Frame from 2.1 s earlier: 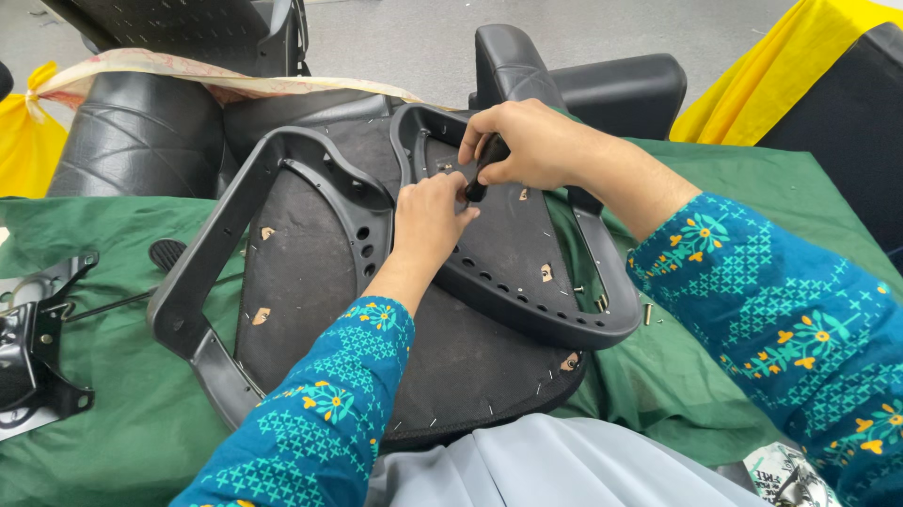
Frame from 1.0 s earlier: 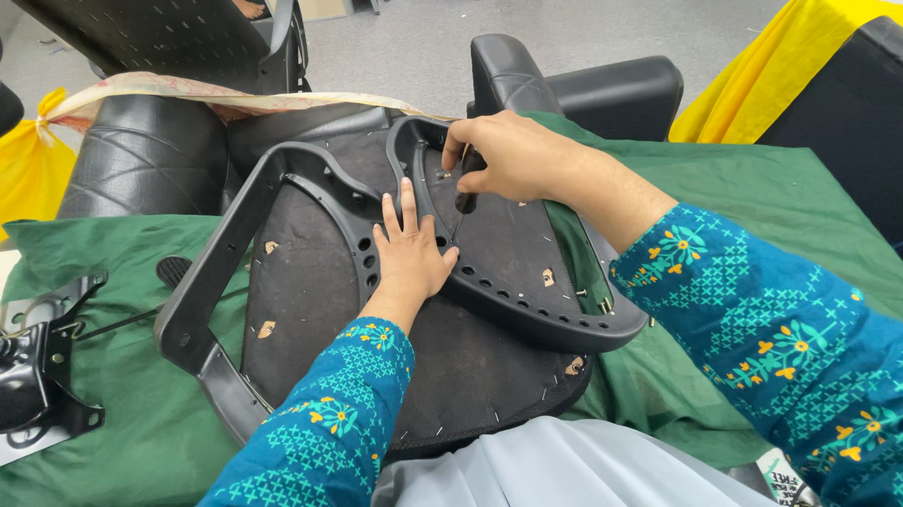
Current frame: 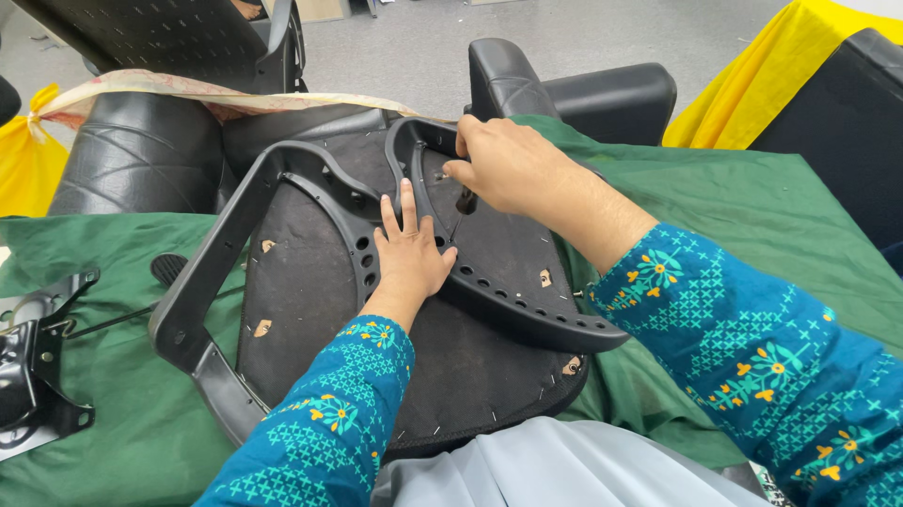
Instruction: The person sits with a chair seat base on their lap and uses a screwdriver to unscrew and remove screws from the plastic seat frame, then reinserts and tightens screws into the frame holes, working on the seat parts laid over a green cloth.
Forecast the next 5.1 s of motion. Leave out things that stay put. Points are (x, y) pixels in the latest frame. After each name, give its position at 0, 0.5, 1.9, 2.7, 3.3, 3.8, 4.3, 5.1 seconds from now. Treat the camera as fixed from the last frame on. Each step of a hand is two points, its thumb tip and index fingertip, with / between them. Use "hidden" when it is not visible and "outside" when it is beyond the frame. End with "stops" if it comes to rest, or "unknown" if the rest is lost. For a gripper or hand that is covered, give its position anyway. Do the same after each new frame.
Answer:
right hand: (451, 171)/(470, 150) (448, 165)/(467, 146) (460, 202)/(438, 169) (457, 163)/(469, 140) (455, 172)/(461, 151) (443, 176)/(454, 149) (442, 169)/(455, 138) (444, 160)/(444, 127)

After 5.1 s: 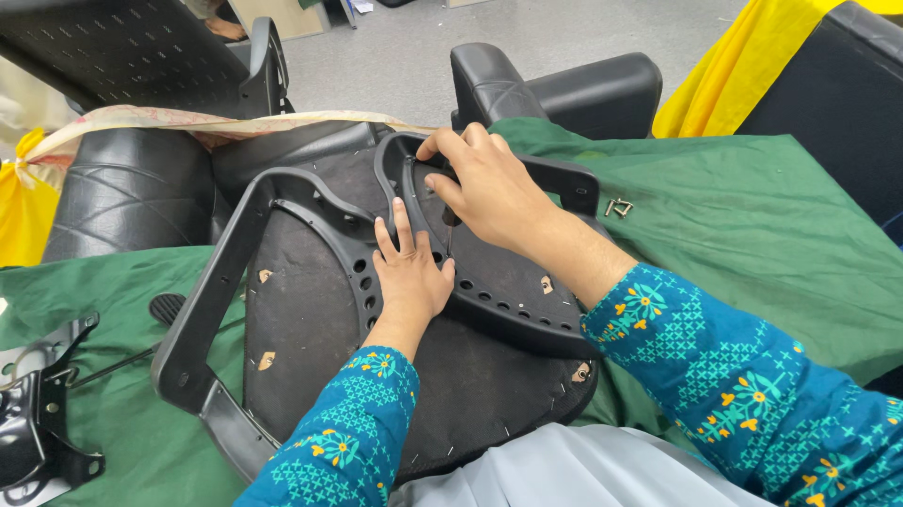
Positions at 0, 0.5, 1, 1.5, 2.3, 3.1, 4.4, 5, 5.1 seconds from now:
right hand: (429, 184)/(426, 150) (415, 186)/(429, 160) (430, 166)/(437, 145) (432, 158)/(444, 149) (441, 154)/(446, 143) (442, 164)/(435, 145) (438, 165)/(441, 146) stops

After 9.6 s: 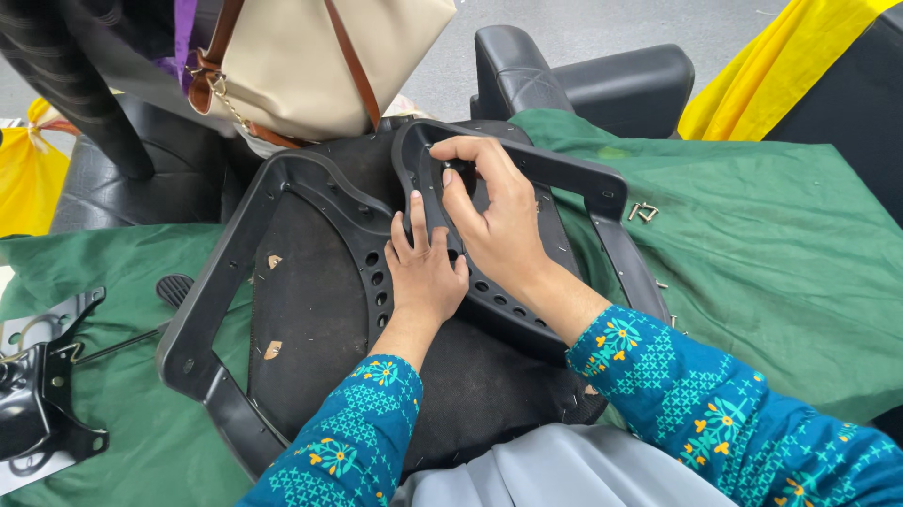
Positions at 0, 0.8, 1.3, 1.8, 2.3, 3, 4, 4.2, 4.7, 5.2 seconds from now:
right hand: (451, 177)/(443, 154) (449, 175)/(442, 152) (445, 181)/(448, 162) (446, 182)/(457, 168) (443, 186)/(446, 162) (441, 192)/(449, 169) (461, 168)/(455, 143) (449, 183)/(455, 157) (462, 172)/(455, 150) (465, 167)/(452, 144)

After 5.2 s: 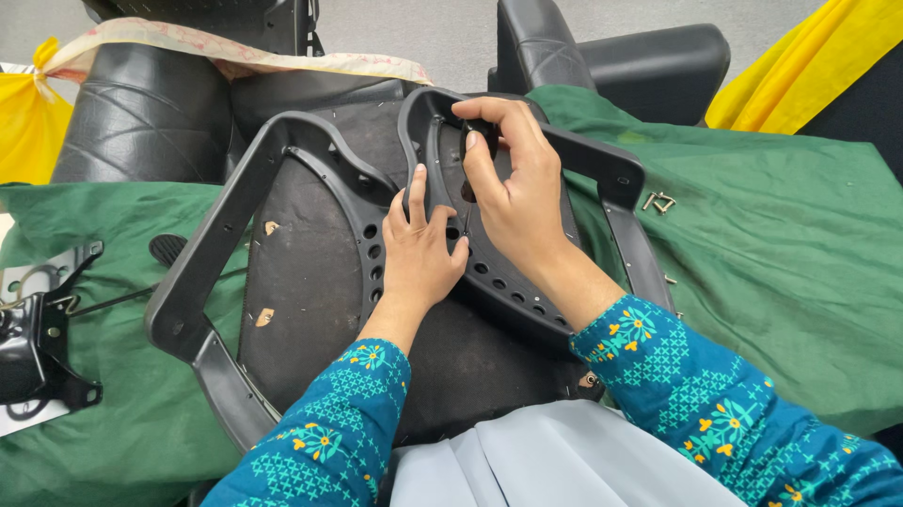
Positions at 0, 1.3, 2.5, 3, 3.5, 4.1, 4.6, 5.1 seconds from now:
black-handled screwdriver: (470, 186) (465, 181) (465, 182) (467, 184) (485, 181) (472, 181) (458, 161) (464, 166)
left hand: (464, 243)/(449, 213) (464, 244)/(450, 212) (465, 243)/(450, 213) (464, 243)/(449, 211) (465, 244)/(449, 214) (464, 236)/(449, 211) (461, 223)/(458, 212) (466, 229)/(452, 207)
right hand: (471, 135)/(458, 109) (465, 137)/(455, 110) (466, 139)/(461, 99) (464, 137)/(461, 110) (485, 135)/(488, 110) (487, 144)/(465, 119) (436, 129)/(431, 115) (448, 151)/(436, 120)

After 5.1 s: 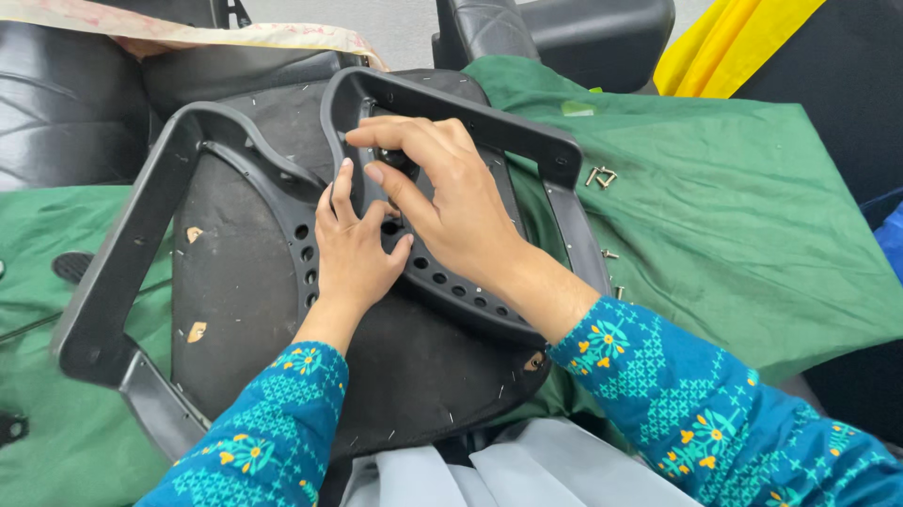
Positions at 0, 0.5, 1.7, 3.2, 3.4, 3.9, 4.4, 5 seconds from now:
black-handled screwdriver: (395, 190) (421, 219) (409, 222) (408, 227) (406, 227) (390, 240) stops
left hand: (410, 240)/(393, 216) (409, 242)/(395, 218) (425, 280)/(392, 251) (417, 274)/(384, 242) (416, 273)/(384, 242) (414, 273)/(393, 248) stops
right hand: (375, 173)/(358, 136) (399, 201)/(386, 175) (404, 167)/(394, 118) (392, 178)/(401, 155) (408, 171)/(398, 142) (372, 196)/(365, 171) (383, 186)/(380, 165) (383, 190)/(371, 166)

